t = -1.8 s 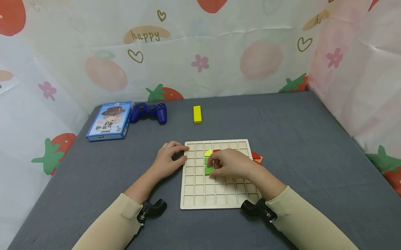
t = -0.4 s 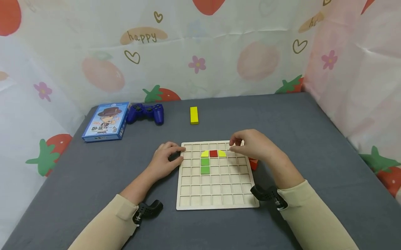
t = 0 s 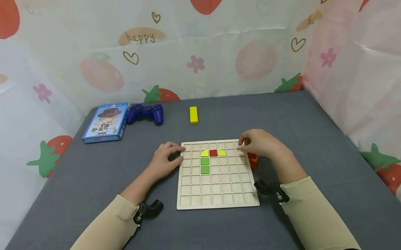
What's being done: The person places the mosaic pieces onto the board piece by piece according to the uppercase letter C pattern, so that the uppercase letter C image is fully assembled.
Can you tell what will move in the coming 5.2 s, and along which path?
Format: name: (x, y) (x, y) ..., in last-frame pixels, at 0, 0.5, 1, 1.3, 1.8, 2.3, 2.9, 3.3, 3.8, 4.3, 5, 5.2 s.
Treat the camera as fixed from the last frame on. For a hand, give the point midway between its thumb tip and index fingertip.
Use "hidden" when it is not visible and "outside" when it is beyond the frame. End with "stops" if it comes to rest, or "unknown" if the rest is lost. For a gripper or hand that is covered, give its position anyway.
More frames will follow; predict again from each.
red quarter-circle mosaic piece: (251, 156) (251, 156) (249, 151) (246, 146) (241, 137) (231, 143) (218, 150) (211, 158) (207, 170) (205, 175) stops
right hand: (235, 147) (244, 153) (243, 152) (241, 147) (234, 138) (225, 143) (213, 151) (206, 159) (202, 173) (205, 174) (206, 177) (205, 178)

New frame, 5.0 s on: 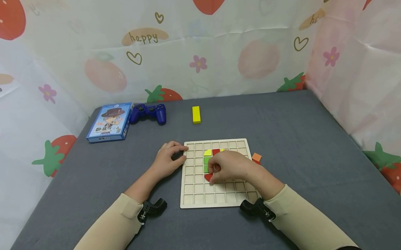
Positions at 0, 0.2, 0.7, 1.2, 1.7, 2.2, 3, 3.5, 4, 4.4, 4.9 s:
orange square mosaic piece: (256, 157) (256, 157) (256, 157) (256, 157) (256, 157) (256, 152) (244, 145) (232, 156) (220, 169) (218, 178) (218, 177)
right hand: (209, 176) (208, 177) (220, 155) (245, 152) (251, 155) (251, 152) (239, 145) (228, 156) (220, 169) (217, 177) (216, 175)

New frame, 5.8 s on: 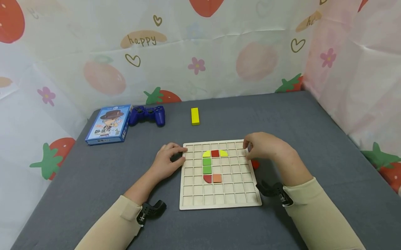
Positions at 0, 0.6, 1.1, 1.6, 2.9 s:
red quarter-circle mosaic piece: (255, 165) (253, 159) (255, 154) (254, 150) (224, 177)
right hand: (240, 152) (249, 159) (249, 150) (249, 151) (222, 175)

